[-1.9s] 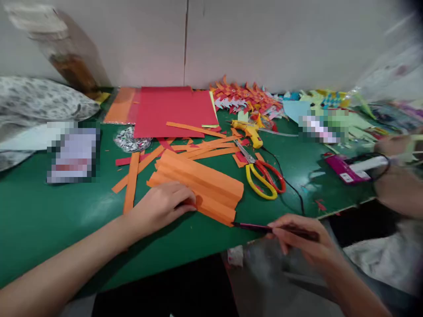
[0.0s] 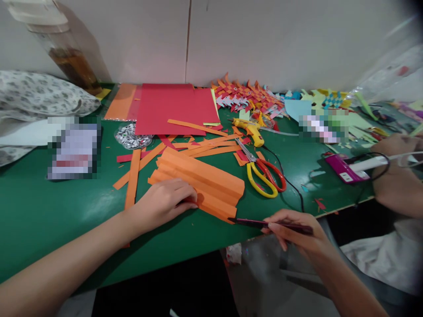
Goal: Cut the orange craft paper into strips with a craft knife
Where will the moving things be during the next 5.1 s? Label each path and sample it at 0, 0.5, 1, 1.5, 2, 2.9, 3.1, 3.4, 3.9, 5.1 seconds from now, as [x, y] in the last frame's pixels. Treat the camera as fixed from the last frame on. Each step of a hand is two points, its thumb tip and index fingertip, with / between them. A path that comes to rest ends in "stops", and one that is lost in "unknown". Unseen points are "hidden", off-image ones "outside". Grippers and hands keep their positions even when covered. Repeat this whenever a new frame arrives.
purple craft knife: [271, 225] [286, 219] [245, 209] [274, 224] [255, 197] [214, 183] [201, 180] [199, 179] [206, 181] [211, 183]
creased orange craft paper sheet: [201, 184] [201, 184] [200, 184] [200, 184] [190, 178] stops
left hand: [194, 203]/[191, 203] [194, 203]/[191, 203] [195, 202]/[191, 204] [195, 203]/[191, 204] [171, 194]/[181, 184] [165, 191]/[162, 190] stops
right hand: [268, 224]/[264, 224] [288, 217]/[282, 216] [242, 207]/[242, 209] [266, 220]/[265, 222] [252, 195]/[251, 195] [211, 182]/[212, 183] [195, 178]/[198, 181] [194, 179]/[196, 181] [203, 180]/[204, 183] [208, 182]/[210, 185]

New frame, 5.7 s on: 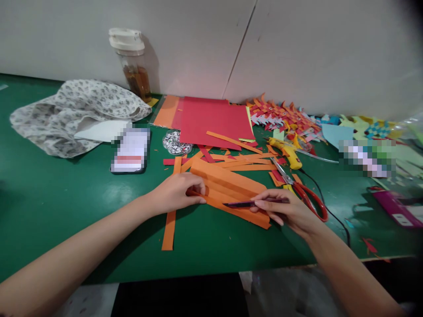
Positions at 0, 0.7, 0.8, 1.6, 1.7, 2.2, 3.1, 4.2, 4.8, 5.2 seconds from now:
purple craft knife: [256, 203] [259, 205] [259, 205] [265, 208] [265, 208] [271, 212] [275, 214] stops
right hand: [254, 202]/[252, 204] [259, 205]/[256, 206] [259, 204]/[256, 206] [266, 207]/[263, 208] [266, 208]/[262, 208] [271, 210]/[267, 211] [274, 213]/[269, 214] stops

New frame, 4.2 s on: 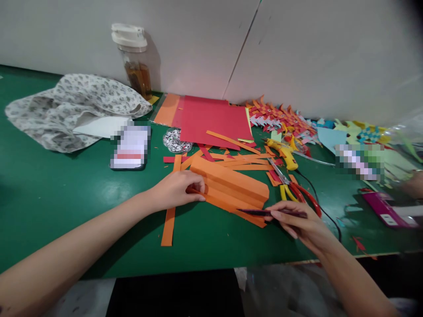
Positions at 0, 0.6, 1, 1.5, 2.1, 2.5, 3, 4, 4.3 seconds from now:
purple craft knife: [271, 213] [271, 212] [272, 215] [278, 217] [286, 215] [277, 217] [285, 222] [267, 216] [254, 220]
creased orange craft paper sheet: [229, 190] [228, 190] [229, 190] [229, 190] [228, 191] [228, 192] [228, 192] [231, 197] [231, 200]
left hand: [204, 198]/[199, 196] [204, 198]/[199, 197] [204, 198]/[199, 196] [204, 198]/[199, 197] [204, 198]/[199, 196] [204, 198]/[199, 197] [204, 198]/[199, 196] [194, 201]/[208, 211] [194, 201]/[209, 211]
right hand: [271, 211]/[266, 212] [272, 209]/[267, 211] [272, 211]/[267, 213] [276, 214]/[272, 216] [288, 212]/[283, 213] [276, 214]/[271, 216] [282, 218]/[279, 221] [264, 214]/[262, 215] [248, 220]/[246, 220]

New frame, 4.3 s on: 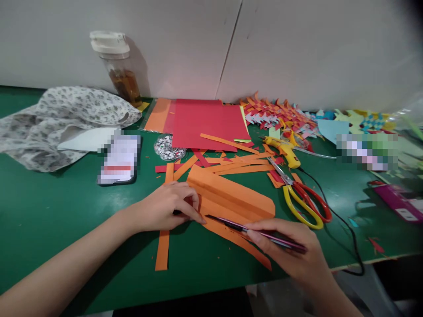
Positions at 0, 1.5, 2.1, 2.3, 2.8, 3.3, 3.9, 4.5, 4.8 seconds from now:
purple craft knife: [256, 233] [269, 246] [274, 249] [277, 251] [278, 252] [275, 247] [275, 246] [284, 254] [282, 256]
left hand: [190, 212]/[206, 224] [187, 211]/[206, 224] [186, 211]/[206, 223] [186, 211]/[208, 223] [187, 211]/[207, 224] [186, 211]/[205, 224] [186, 211]/[205, 224] [188, 212]/[206, 224] [209, 240]/[226, 233]
right hand: [249, 234]/[247, 233] [265, 249]/[262, 244] [272, 255]/[269, 250] [275, 254]/[270, 250] [278, 255]/[272, 251] [271, 247]/[267, 247] [273, 247]/[271, 245] [280, 255]/[276, 252] [283, 259]/[277, 255]

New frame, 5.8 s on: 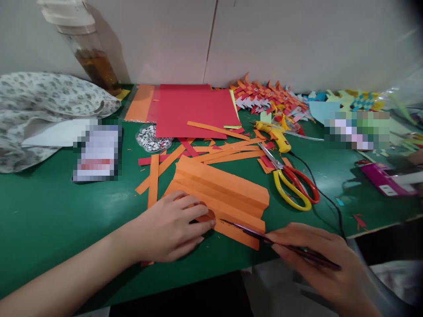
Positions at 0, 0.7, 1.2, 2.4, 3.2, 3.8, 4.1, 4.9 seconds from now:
purple craft knife: [278, 244] [270, 240] [276, 245] [281, 243] [303, 209] [237, 174] [237, 179] [238, 180]
creased orange craft paper sheet: [218, 200] [219, 200] [219, 200] [219, 200] [225, 190] [220, 193] [220, 194] [218, 198]
left hand: [202, 236]/[215, 225] [202, 235]/[216, 223] [201, 236]/[215, 224] [203, 238]/[215, 226] [193, 178]/[189, 183] [200, 193]/[200, 194] [198, 188]/[196, 195] [197, 188]/[190, 194]
right hand: [277, 243]/[271, 241] [269, 240]/[264, 239] [276, 245]/[270, 242] [281, 241]/[277, 233] [262, 206]/[291, 223] [207, 184]/[230, 190] [211, 182]/[232, 191] [214, 186]/[229, 193]

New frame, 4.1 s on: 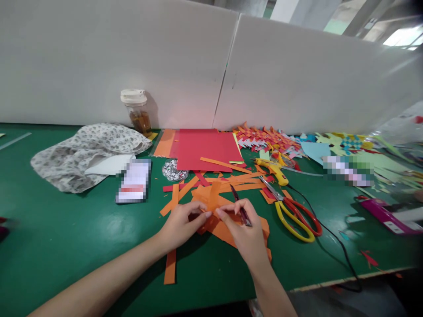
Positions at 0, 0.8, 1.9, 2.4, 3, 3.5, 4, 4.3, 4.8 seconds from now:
right hand: [221, 208]/[237, 216] [223, 211]/[235, 218] [219, 212]/[231, 218] [219, 213]/[231, 218] [219, 213]/[233, 219] [221, 211]/[233, 218] [220, 216]/[229, 218] stops

